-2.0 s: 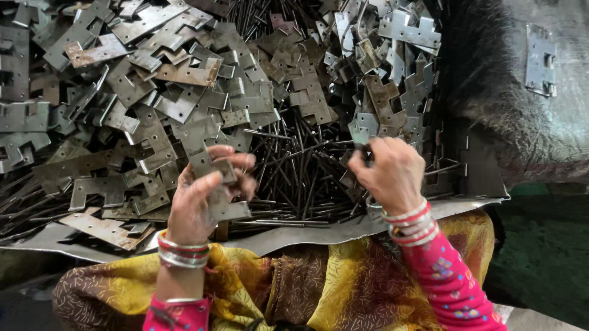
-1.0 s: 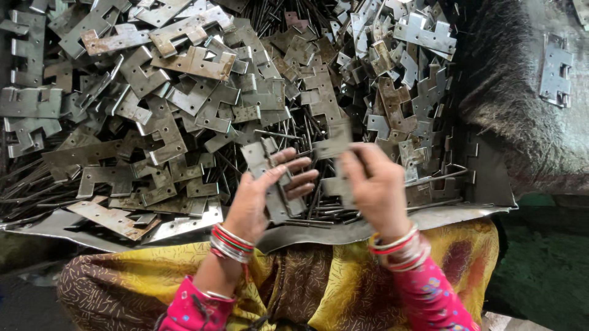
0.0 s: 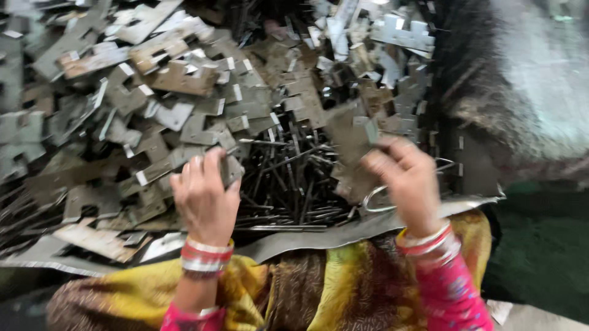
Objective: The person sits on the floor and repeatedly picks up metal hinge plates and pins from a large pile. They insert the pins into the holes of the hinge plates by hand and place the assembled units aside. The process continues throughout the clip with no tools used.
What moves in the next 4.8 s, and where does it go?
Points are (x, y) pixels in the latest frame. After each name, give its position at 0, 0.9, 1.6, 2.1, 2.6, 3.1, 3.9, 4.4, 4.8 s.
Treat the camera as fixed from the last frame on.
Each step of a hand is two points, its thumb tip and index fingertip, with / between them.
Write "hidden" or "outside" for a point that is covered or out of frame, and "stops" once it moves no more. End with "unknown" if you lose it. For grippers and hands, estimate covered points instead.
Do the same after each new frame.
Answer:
notched steel hinge plate: (354, 147) (538, 59) stops
two-tab steel hinge plate: (354, 147) (541, 60) stops
notched steel hinge plate: (225, 167) (222, 183) (259, 156) (206, 170) (247, 191) (282, 190) (586, 63) stops
rusty two-tab hinge plate: hidden hidden (355, 158) (340, 157) (249, 192) (282, 190) (586, 63) stops
notched steel hinge plate: hidden hidden hidden hidden hidden hidden (182, 117) (295, 173) (236, 155)
steel hinge pin: hidden hidden hidden (245, 169) (266, 192) (309, 194) outside outside outside
left hand: (239, 172)/(217, 150) (226, 203)/(238, 158) (259, 169)/(255, 154) (219, 151)/(228, 144) (238, 164)/(273, 159) (220, 146)/(210, 125) (177, 135)/(144, 105) (284, 197)/(295, 161) (243, 185)/(245, 139)
right hand: (378, 160)/(376, 146) (347, 176)/(362, 163) (362, 179)/(369, 165) (354, 174)/(356, 157) (287, 208)/(293, 186) (311, 201)/(304, 190) outside (385, 143)/(398, 132) (344, 169)/(352, 167)

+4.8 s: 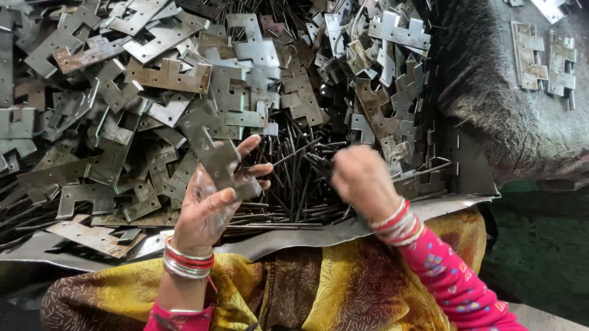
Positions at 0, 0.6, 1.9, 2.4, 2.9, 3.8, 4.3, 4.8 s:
notched steel hinge plate: (221, 161) (223, 156) (265, 188) (273, 193) (329, 170) (538, 63) (538, 63) hidden
two-tab steel hinge plate: hidden (349, 165) (271, 190) (275, 195) (329, 170) (540, 64) (540, 64) hidden
notched steel hinge plate: hidden hidden hidden hidden (212, 164) (182, 162) (232, 150) (179, 154)
left hand: (230, 190)/(231, 143) (251, 170)/(245, 144) (245, 166)/(275, 158) (249, 167)/(243, 152) (197, 162)/(193, 159) (160, 158)/(180, 161) (250, 155)/(238, 141) (193, 137)/(204, 136)
right hand: (335, 169)/(343, 167) (340, 176)/(357, 160) (278, 177)/(281, 155) (291, 204)/(286, 187) (343, 181)/(343, 165) (413, 117)/(427, 106) (348, 170)/(368, 159) (359, 160)/(362, 152)

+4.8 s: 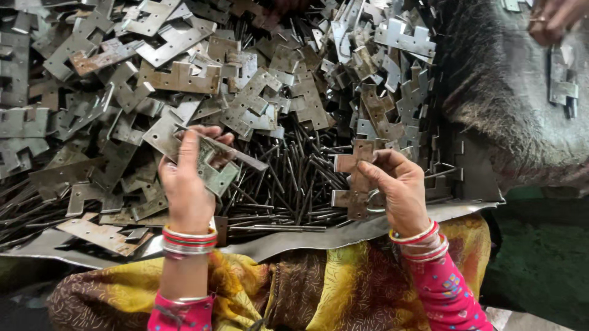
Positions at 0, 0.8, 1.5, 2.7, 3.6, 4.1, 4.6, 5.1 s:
notched steel hinge plate: (189, 154) (260, 191) (347, 164) (533, 72) (533, 72) (533, 72) hidden hidden
rusty two-tab hinge plate: (357, 179) (273, 196) (346, 165) (533, 72) (533, 72) (533, 72) hidden hidden
notched steel hinge plate: hidden hidden hidden (194, 150) (152, 168) (264, 178) (221, 175) (253, 192)
two-tab steel hinge plate: hidden hidden hidden hidden (384, 129) (368, 115) (372, 120) (255, 194)
steel hinge pin: (225, 149) (280, 183) (366, 156) hidden hidden hidden hidden hidden
steel hinge pin: hidden hidden hidden hidden hidden hidden (218, 157) (265, 176)
left hand: (202, 138)/(213, 138) (265, 175)/(285, 169) (185, 149)/(177, 130) (147, 144)/(144, 148) (154, 161)/(156, 153) (268, 179)/(276, 171) (223, 151)/(231, 149) (237, 164)/(271, 161)
right hand: (364, 165)/(368, 157) (297, 199)/(301, 174) (366, 174)/(363, 165) (373, 112)/(396, 105) (389, 139)/(395, 135) (379, 137)/(385, 130) (380, 137)/(386, 130) (275, 201)/(280, 181)

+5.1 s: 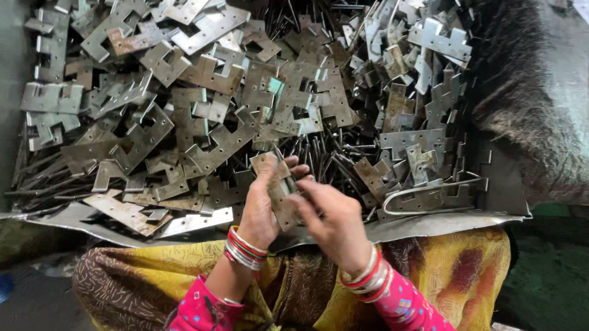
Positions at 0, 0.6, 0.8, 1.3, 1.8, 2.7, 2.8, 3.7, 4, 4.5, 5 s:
notched steel hinge plate: (276, 188) (312, 183) (402, 130) outside outside outside outside hidden hidden hidden hidden
two-tab steel hinge plate: (279, 190) (312, 183) (402, 130) outside outside outside outside hidden hidden hidden hidden
notched steel hinge plate: hidden hidden (243, 129) (238, 155) (237, 177) (299, 181) (294, 172) (303, 188) (485, 97) outside outside
two-tab steel hinge plate: hidden hidden hidden hidden (405, 135) (418, 130) (407, 127) (307, 191) (485, 97) outside outside
notched steel hinge plate: hidden hidden hidden hidden hidden hidden hidden hidden hidden (303, 145) (227, 151)
steel hinge pin: (287, 173) (324, 168) hidden hidden hidden hidden hidden hidden hidden hidden hidden
left hand: (260, 158)/(294, 159) (248, 154)/(229, 134) (230, 146)/(227, 140) (203, 138)/(219, 135) (226, 184)/(243, 163) (305, 185)/(306, 180) (297, 177)/(295, 172) (295, 161)/(315, 157) (306, 144)/(304, 115) (281, 138)/(280, 135) (191, 130)/(210, 131)
right hand: (295, 199)/(302, 180) (330, 195)/(325, 180) (409, 161)/(416, 149) outside (393, 144)/(409, 124) (446, 141)/(444, 143) (423, 153)/(425, 148) (322, 199)/(319, 183) (496, 126)/(498, 124) (580, 111)/outside (402, 160)/(426, 141)

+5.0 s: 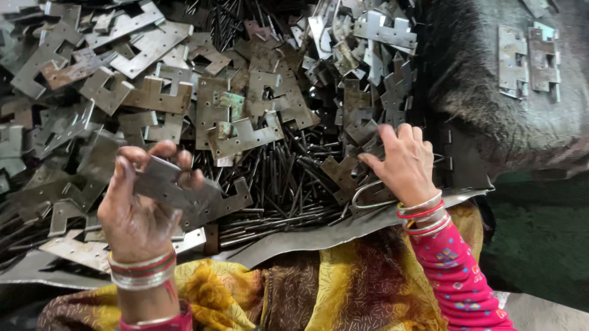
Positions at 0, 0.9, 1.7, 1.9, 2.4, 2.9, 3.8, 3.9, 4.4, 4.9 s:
notched steel hinge plate: (166, 184) (247, 170) (277, 191) (323, 171) (516, 44) stops
rusty two-tab hinge plate: (370, 140) (363, 154) (283, 195) (323, 171) (516, 44) stops
notched steel hinge plate: (247, 136) (247, 136) (247, 136) (247, 136) (261, 131) (291, 190) (285, 189) (295, 207) (229, 170) (249, 186)
two-tab steel hinge plate: hidden hidden hidden hidden hidden hidden (357, 148) (353, 148) (352, 150) (251, 190)
steel hinge pin: hidden hidden hidden hidden hidden hidden hidden hidden (234, 153) (265, 171)
left hand: (128, 164)/(151, 161) (259, 168)/(259, 160) (260, 166)/(284, 162) (277, 165)/(268, 147) (270, 156)/(258, 130) (278, 195)/(274, 193) (296, 210)/(289, 194) (295, 223)/(287, 207) (240, 159)/(253, 152) (256, 166)/(272, 159)
right hand: (363, 154)/(382, 132) (380, 160)/(384, 148) (293, 206)/(294, 178) (350, 178)/(345, 162) (532, 44)/(551, 37) (360, 157)/(372, 140) (363, 152)/(367, 135) (360, 155)/(365, 140) (358, 158)/(359, 146) (287, 208)/(291, 182)

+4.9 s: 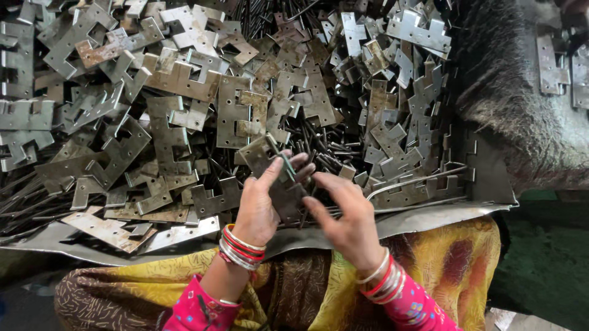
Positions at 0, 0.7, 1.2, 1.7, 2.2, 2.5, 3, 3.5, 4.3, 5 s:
notched steel hinge plate: (274, 179) (489, 84) outside outside outside outside outside hidden hidden hidden
two-tab steel hinge plate: (279, 184) (489, 84) outside outside outside outside outside hidden hidden hidden
notched steel hinge plate: (252, 118) (270, 122) (314, 129) (388, 161) (304, 146) (261, 160) (328, 188) (288, 177) (320, 185) outside
rusty two-tab hinge plate: (348, 184) (348, 184) (348, 184) (348, 184) (340, 183) (338, 179) (385, 148) (335, 150) (321, 184) (586, 97)
notched steel hinge plate: (231, 112) (231, 112) (231, 112) (231, 112) (231, 112) (231, 112) (231, 112) (231, 112) (231, 112) (196, 116)
left hand: (277, 160)/(292, 154) (254, 153)/(235, 152) (255, 154)/(250, 149) (308, 176)/(312, 175) (283, 167)/(292, 146) (270, 167)/(263, 155) (318, 194)/(320, 182) (283, 158)/(303, 158) (247, 154)/(239, 134) (204, 127)/(172, 97)
right hand: (304, 205)/(311, 179) (494, 114)/(505, 106) outside (440, 154)/(442, 137) (347, 175)/(354, 156) (343, 191)/(352, 172) (389, 152)/(395, 145) (347, 175)/(350, 160) (336, 197)/(331, 186) outside

